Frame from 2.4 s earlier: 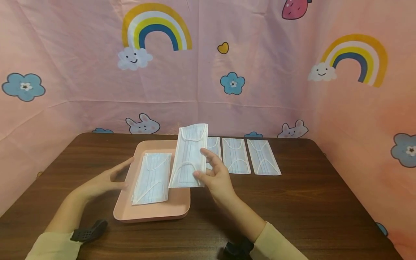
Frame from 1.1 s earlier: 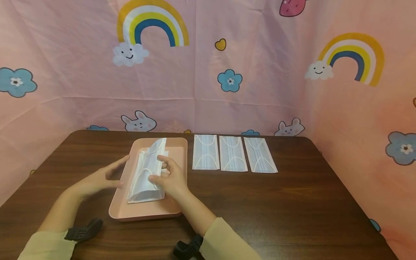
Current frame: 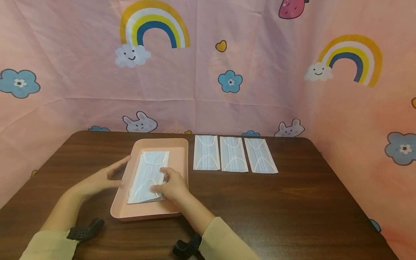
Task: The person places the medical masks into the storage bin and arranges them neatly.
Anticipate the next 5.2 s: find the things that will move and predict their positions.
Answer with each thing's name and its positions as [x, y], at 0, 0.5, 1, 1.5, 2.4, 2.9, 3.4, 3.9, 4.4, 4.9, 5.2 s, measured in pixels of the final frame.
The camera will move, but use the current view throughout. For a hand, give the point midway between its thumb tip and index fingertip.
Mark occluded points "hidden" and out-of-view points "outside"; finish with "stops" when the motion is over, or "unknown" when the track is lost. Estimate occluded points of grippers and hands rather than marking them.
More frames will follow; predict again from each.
right hand: [149, 178] [151, 181] [149, 175] [157, 170] [204, 164] [229, 154] [245, 149] [258, 147] [263, 151] [261, 154] [261, 156]

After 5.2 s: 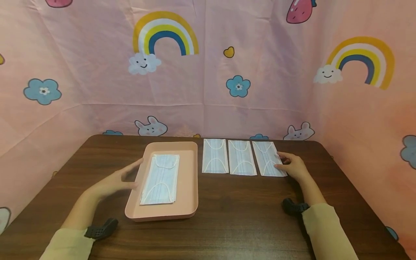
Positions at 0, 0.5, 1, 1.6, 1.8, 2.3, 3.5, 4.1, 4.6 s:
light blue medical mask: [269, 159] [270, 158] [273, 156] [274, 147] [273, 146] [262, 145] [212, 151] [186, 154] [168, 164]
right hand: [270, 159] [269, 161] [273, 159] [272, 151] [270, 149] [260, 147] [212, 155] [184, 158] [166, 165]

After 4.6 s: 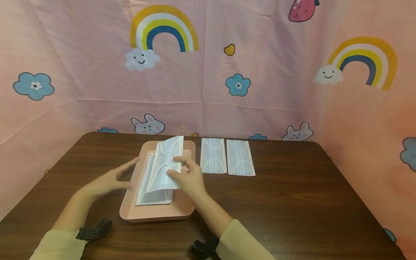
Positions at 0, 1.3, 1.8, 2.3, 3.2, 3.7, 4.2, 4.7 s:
light blue medical mask: [166, 165] [157, 176] stops
right hand: [163, 165] [154, 176] [156, 181] [158, 184] [157, 172] [176, 167] [213, 151] [239, 146]

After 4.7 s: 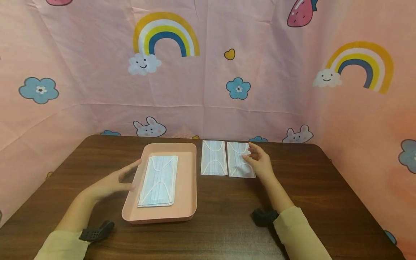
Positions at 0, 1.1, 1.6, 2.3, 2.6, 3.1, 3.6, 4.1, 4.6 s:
light blue medical mask: [240, 160] [242, 161] [243, 162] [244, 160] [244, 159] [246, 157] [242, 155] [230, 156] [213, 161]
right hand: [239, 149] [244, 157] [244, 157] [245, 157] [246, 155] [248, 153] [244, 152] [232, 152] [215, 157]

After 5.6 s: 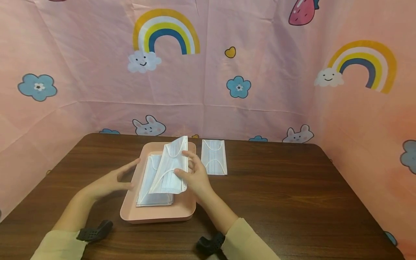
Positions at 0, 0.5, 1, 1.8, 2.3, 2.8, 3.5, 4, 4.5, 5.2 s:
light blue medical mask: [170, 167] [157, 174] [158, 180] stops
right hand: [171, 161] [158, 166] [158, 172] [159, 177] [159, 180] [160, 176] [182, 156] [207, 149] [217, 153] [216, 154]

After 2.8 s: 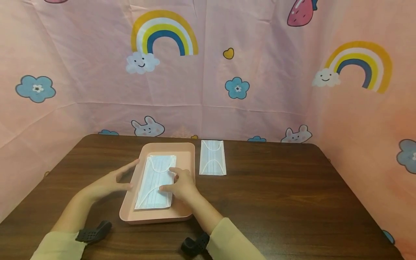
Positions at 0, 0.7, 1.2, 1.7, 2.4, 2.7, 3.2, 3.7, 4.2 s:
right hand: [159, 178] [180, 157] [206, 151] [216, 154] stops

